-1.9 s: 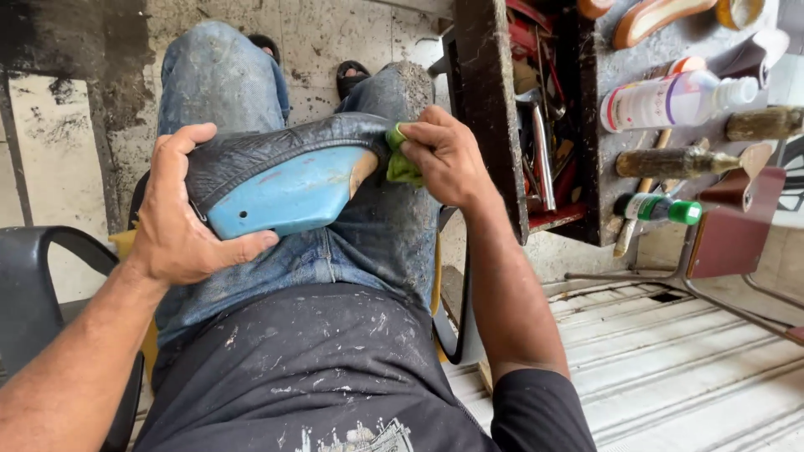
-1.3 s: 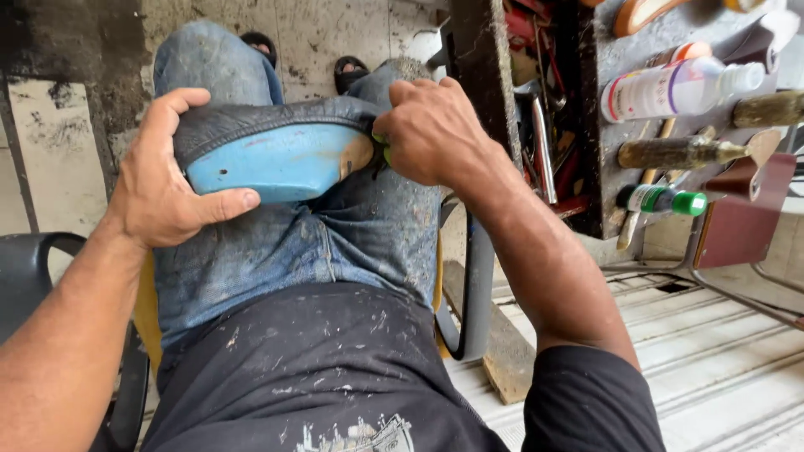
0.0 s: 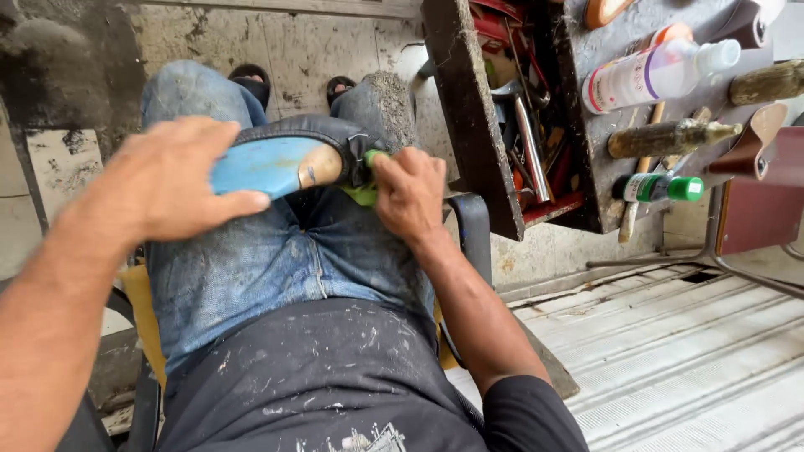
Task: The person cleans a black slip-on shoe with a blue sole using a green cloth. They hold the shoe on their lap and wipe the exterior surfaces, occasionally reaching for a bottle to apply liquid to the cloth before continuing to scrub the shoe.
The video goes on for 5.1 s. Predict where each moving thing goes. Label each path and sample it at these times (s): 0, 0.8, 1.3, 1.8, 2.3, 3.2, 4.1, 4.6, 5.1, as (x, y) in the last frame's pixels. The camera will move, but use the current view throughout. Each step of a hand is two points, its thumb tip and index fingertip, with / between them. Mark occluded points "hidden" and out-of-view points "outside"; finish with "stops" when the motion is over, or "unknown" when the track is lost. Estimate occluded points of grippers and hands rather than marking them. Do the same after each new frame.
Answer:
black slip-on shoe on a blue last: (279, 158) (337, 184) (327, 188) (328, 188) (335, 188) (305, 186) (303, 184) (271, 241) (276, 238)
green cloth: (366, 180) (418, 139) (399, 117) (387, 154) (374, 143) (364, 172) (359, 215) (323, 235) (288, 291)
left hand: (261, 200)/(231, 129) (338, 212)/(340, 144) (318, 210)/(325, 147) (329, 210)/(327, 144) (334, 213)/(325, 145) (286, 196)/(330, 150) (269, 181)/(302, 160) (241, 236)/(275, 218) (257, 224)/(288, 217)
right hand: (379, 163)/(373, 160) (425, 131)/(419, 127) (399, 128)/(398, 122) (380, 163)/(378, 165) (370, 158)/(370, 163) (361, 181)/(360, 193) (356, 197)/(345, 197) (335, 230)/(332, 231) (306, 273)/(299, 280)

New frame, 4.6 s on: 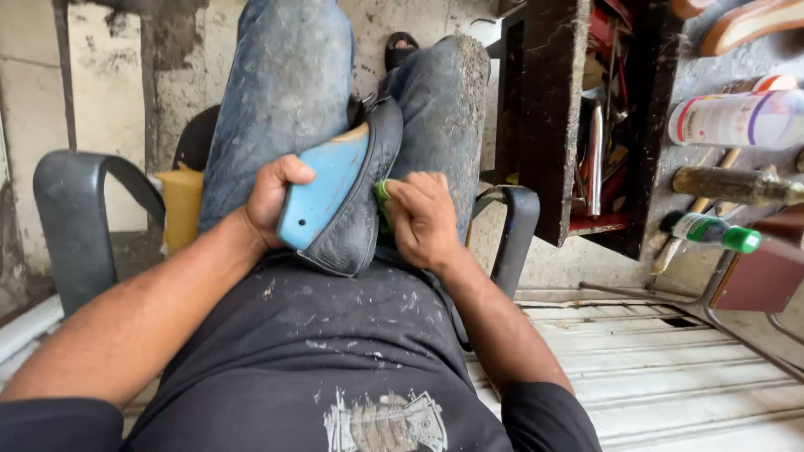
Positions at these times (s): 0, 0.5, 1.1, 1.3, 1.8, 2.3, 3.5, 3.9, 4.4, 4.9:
black slip-on shoe on a blue last: (342, 188) (351, 187) (353, 173) (357, 166) (338, 143) (337, 132) (414, 117) (383, 113) (393, 119) (383, 100)
green cloth: (382, 195) (350, 242) (352, 235) (382, 190) (351, 156) (370, 194) (437, 145) (520, 139) (516, 111) (485, 151)
left hand: (317, 176)/(349, 167) (341, 168)/(364, 169) (346, 164)/(365, 171) (334, 142)/(371, 160) (354, 197)/(312, 63) (350, 183)/(307, 38) (422, 169)/(426, 39) (463, 146)/(509, 44) (459, 139)/(504, 63) (457, 148)/(500, 57)
right hand: (395, 193)/(391, 193) (374, 229)/(361, 235) (368, 234)/(359, 232) (385, 190)/(373, 190) (353, 159)/(346, 165) (377, 180)/(368, 176) (455, 149)/(446, 136) (524, 138)/(517, 127) (523, 120)/(514, 117) (493, 154)/(485, 152)

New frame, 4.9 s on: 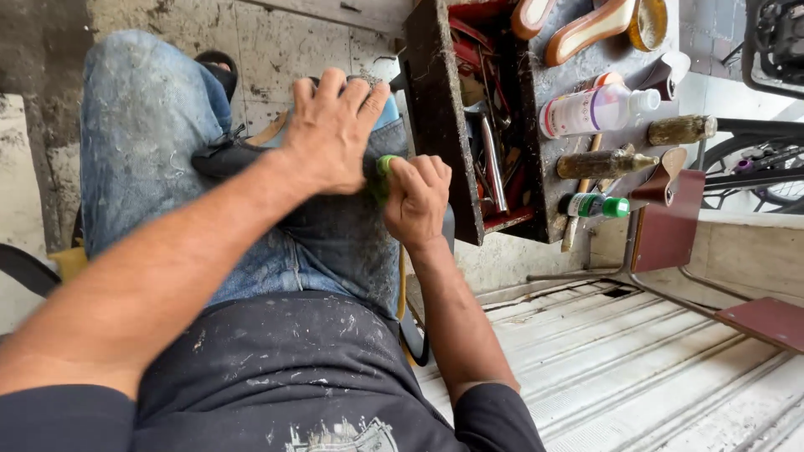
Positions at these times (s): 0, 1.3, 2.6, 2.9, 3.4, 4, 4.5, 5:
black slip-on shoe on a blue last: (284, 141) (324, 171) (305, 212) (307, 211) (310, 208) (277, 202) (280, 201) (291, 202)
green cloth: (384, 171) (343, 220) (350, 203) (333, 227) (336, 281) (278, 256) (274, 276) (276, 265)
left hand: (363, 173)/(381, 89) (321, 249)/(286, 202) (306, 197)/(284, 184) (311, 201)/(289, 179) (305, 190)/(289, 170) (270, 184)/(248, 182) (276, 191)/(250, 179) (279, 188)/(276, 167)
right hand: (392, 173)/(386, 172) (357, 239)/(353, 242) (352, 176)/(352, 179) (342, 211)/(340, 215) (345, 260)/(338, 254) (305, 252)/(283, 252) (276, 262)/(270, 262) (303, 261)/(287, 262)

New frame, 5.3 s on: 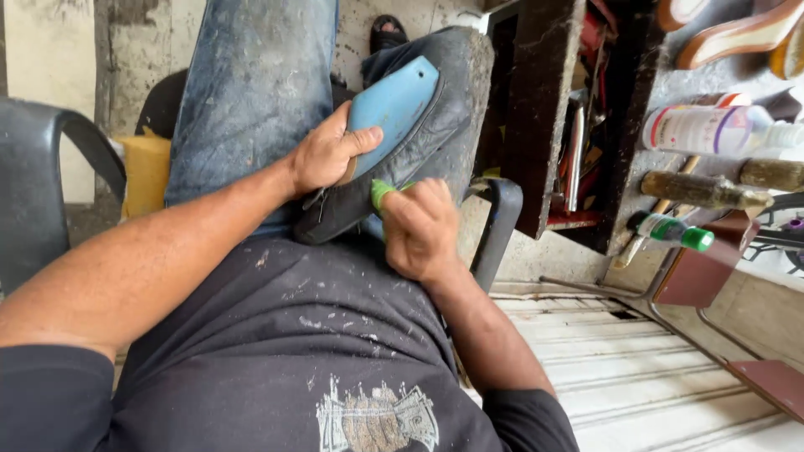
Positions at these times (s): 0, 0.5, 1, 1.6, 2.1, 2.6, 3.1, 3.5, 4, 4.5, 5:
black slip-on shoe on a blue last: (387, 148) (386, 152) (393, 158) (394, 159) (385, 147) (365, 129) (364, 135) (373, 132) (371, 126) (402, 102) (406, 108)
green cloth: (381, 195) (379, 202) (386, 208) (424, 202) (410, 177) (388, 215) (399, 191) (408, 205) (394, 234) (471, 173) (409, 58)
left hand: (397, 126)/(386, 109) (384, 129)/(375, 118) (394, 146)/(380, 123) (395, 146)/(379, 126) (382, 136)/(370, 118) (372, 127)/(336, 100) (364, 115)/(334, 115) (369, 110)/(343, 115) (370, 111)/(343, 113) (392, 152)/(362, 119) (400, 87)/(392, 88)
right hand: (408, 195)/(395, 197) (404, 191)/(398, 196) (419, 198)/(406, 200) (448, 166)/(437, 170) (425, 185)/(417, 188) (400, 215)/(397, 219) (407, 185)/(401, 192) (419, 194)/(418, 195) (405, 240)/(399, 245) (479, 165)/(475, 164) (420, 60)/(416, 67)

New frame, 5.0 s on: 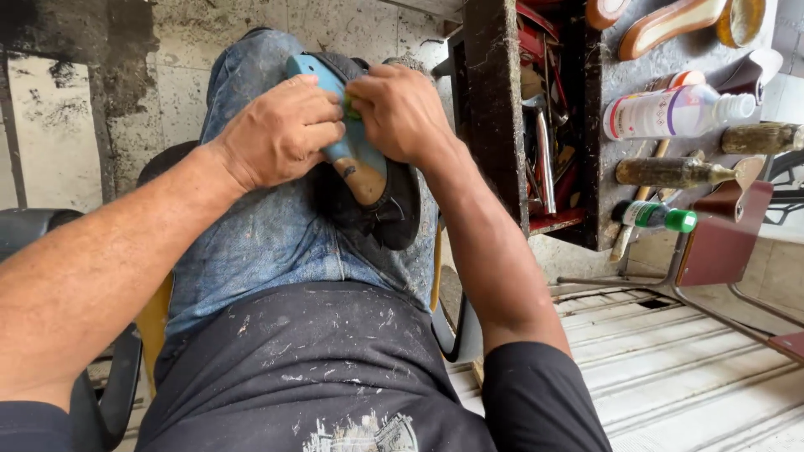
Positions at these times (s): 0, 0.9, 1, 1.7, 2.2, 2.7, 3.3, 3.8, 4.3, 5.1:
black slip-on shoe on a blue last: (352, 153) (354, 143) (355, 137) (355, 156) (312, 132) (312, 131) (314, 130) (310, 128) (304, 128) (302, 127)
green cloth: (352, 105) (428, 161) (435, 147) (439, 137) (432, 130) (430, 138) (428, 146) (444, 154) (423, 175) (429, 178)
left hand: (342, 136)/(335, 137) (342, 171)/(325, 144) (344, 167)/(329, 139) (361, 175)/(342, 151) (421, 175)/(397, 149) (418, 172)/(394, 153) (420, 162)/(396, 152) (434, 148)/(388, 135) (422, 148)/(388, 125) (431, 150)/(383, 122)
right hand: (361, 106)/(361, 112) (439, 155)/(435, 153) (441, 156)/(437, 154) (455, 129)/(443, 127) (427, 150)/(424, 142) (426, 151)/(424, 146) (429, 153)/(423, 148) (453, 161)/(449, 162) (413, 184)/(406, 176) (417, 181)/(413, 175)

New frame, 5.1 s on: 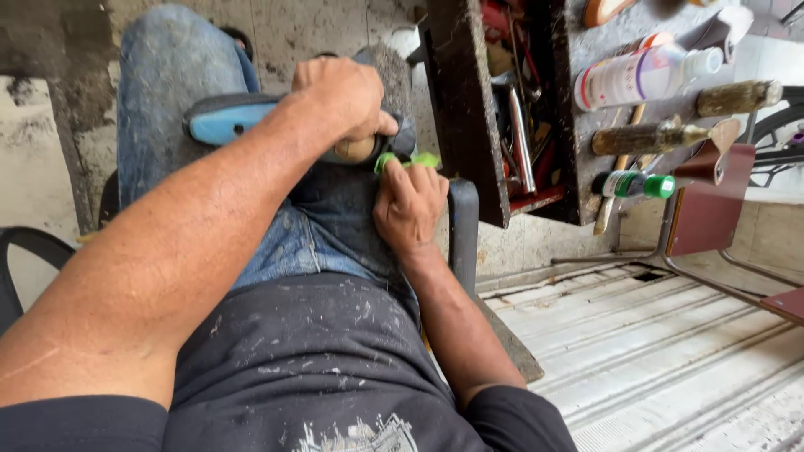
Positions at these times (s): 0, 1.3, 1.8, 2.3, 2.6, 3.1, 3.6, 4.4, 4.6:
black slip-on shoe on a blue last: (270, 119) (277, 122) (280, 118) (304, 143) (314, 168) (308, 180) (321, 170) (299, 173) (299, 173)
green cloth: (404, 161) (393, 154) (412, 151) (408, 168) (409, 157) (352, 158) (419, 175) (433, 121) (414, 148)
left hand: (405, 132)/(354, 109) (405, 135)/(361, 110) (405, 136)/(352, 113) (371, 173)/(345, 87) (298, 204)/(320, 118) (308, 196)/(321, 137) (301, 198)/(319, 116) (421, 120)/(423, 107) (400, 100)/(406, 104)
right hand: (393, 165)/(388, 159) (399, 158)/(396, 151) (422, 135)/(418, 132) (422, 150)/(417, 144) (422, 140)/(419, 137) (349, 146)/(347, 147) (425, 156)/(423, 154) (489, 100)/(463, 55) (436, 112)/(426, 96)

